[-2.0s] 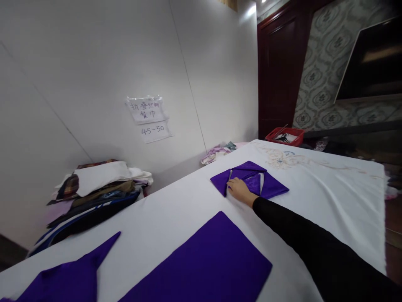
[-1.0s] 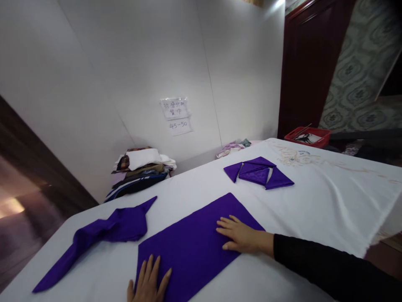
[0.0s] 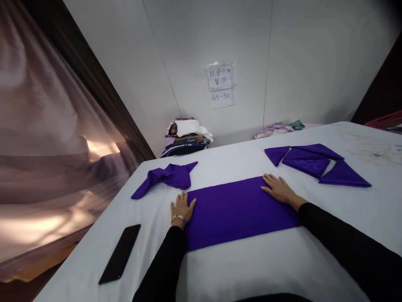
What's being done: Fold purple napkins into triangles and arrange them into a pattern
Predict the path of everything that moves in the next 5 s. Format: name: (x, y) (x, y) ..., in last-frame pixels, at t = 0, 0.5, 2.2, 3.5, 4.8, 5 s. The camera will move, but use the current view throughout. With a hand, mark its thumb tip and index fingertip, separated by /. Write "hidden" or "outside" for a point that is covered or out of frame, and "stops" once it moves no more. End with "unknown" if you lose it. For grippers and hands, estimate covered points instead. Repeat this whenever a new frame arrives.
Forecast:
purple cloth napkin: (237, 210) (237, 210) (274, 207) (270, 203) (264, 204) (262, 206)
right hand: (262, 187)/(262, 177) (245, 210)/(242, 194) (278, 197)/(270, 187) (283, 194)/(282, 178) (269, 207)/(265, 195) (264, 208)/(258, 194)

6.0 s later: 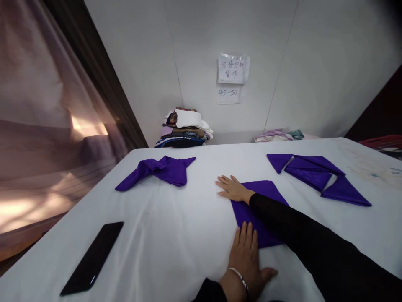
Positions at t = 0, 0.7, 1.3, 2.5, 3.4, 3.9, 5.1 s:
purple cloth napkin: (261, 210) (261, 209) (265, 210) (248, 234) (244, 226) (236, 216) (236, 217)
left hand: (277, 268)/(257, 231) (273, 264)/(255, 227) (255, 245)/(259, 233) (229, 247)/(218, 224) (226, 243)/(217, 220) (235, 249)/(230, 226) (234, 250)/(234, 252)

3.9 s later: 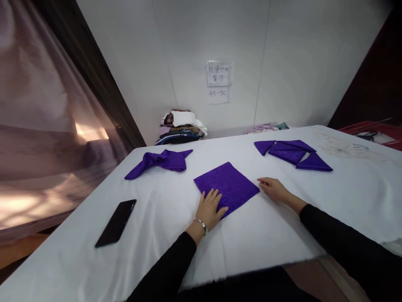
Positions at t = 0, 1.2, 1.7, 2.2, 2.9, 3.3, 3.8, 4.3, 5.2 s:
purple cloth napkin: (227, 187) (227, 186) (227, 186) (225, 185) (221, 186) (222, 191) (219, 191) (215, 193) (214, 192)
left hand: (226, 207)/(222, 194) (225, 207)/(226, 210) (231, 216)/(229, 209) (223, 211)/(227, 210) (210, 209)/(215, 204) (208, 216)/(213, 209) (213, 215)/(212, 217) (204, 216)/(202, 221) (196, 221)/(198, 223)
right hand: (260, 184)/(256, 181) (258, 186)/(256, 190) (264, 189)/(256, 187) (257, 199)/(249, 190) (250, 201)/(241, 196) (250, 202)/(244, 201) (228, 179)/(225, 180) (212, 180)/(209, 179) (211, 179)/(209, 176)

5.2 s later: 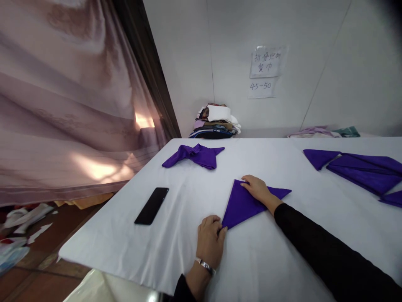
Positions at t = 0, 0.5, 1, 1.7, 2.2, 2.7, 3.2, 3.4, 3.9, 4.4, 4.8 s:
left hand: (223, 229)/(225, 233) (221, 225)/(224, 229) (236, 211)/(237, 207) (250, 204)/(244, 191) (250, 205)/(244, 192) (253, 205)/(244, 192) (246, 210)/(238, 196) (221, 222)/(218, 207) (240, 226)/(239, 214) (259, 210)/(244, 192) (257, 209)/(243, 192)
right hand: (243, 184)/(241, 180) (243, 183)/(241, 180) (242, 183)/(241, 175) (244, 187)/(241, 177) (264, 178)/(261, 171) (263, 175)/(261, 171) (249, 199)/(243, 186) unknown

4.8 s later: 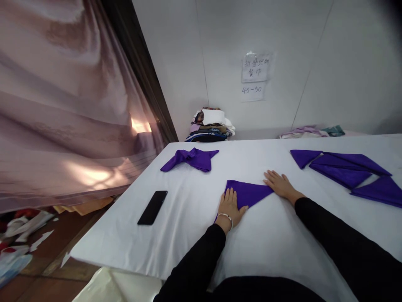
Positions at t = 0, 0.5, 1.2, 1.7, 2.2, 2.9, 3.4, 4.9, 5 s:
purple cloth napkin: (242, 195) (240, 199) (238, 206) (238, 207) (239, 209) (233, 200) (232, 204) (229, 208) (229, 207)
left hand: (246, 206)/(236, 192) (247, 210)/(233, 197) (240, 204)/(233, 191) (233, 200)/(234, 192) (227, 203)/(231, 195) (227, 192)/(229, 181) (239, 217)/(232, 200) (209, 219)/(208, 211) (209, 219)/(209, 212)
right hand: (265, 181)/(264, 174) (253, 213)/(247, 196) (262, 196)/(258, 185) (252, 227)/(239, 218) (237, 242)/(223, 232) (249, 210)/(242, 201) (239, 214)/(232, 205) (244, 197)/(241, 188) (242, 195)/(240, 188)

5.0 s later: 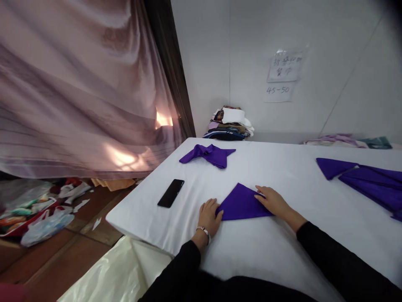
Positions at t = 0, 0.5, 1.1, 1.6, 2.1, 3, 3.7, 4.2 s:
purple cloth napkin: (242, 205) (243, 205) (247, 205) (245, 202) (245, 202) (241, 203) (249, 203) (256, 213)
left hand: (221, 212)/(221, 206) (219, 211)/(220, 204) (241, 217)/(235, 199) (242, 213)/(235, 198) (243, 214)/(235, 198) (208, 220)/(213, 204) (234, 225)/(241, 218) (255, 219)/(254, 218)
right hand: (256, 195)/(254, 188) (253, 193)/(250, 191) (237, 215)/(232, 199) (267, 203)/(264, 190) (263, 224)/(256, 206) (273, 218)/(267, 201) (263, 224)/(256, 206) (260, 238)/(250, 235)

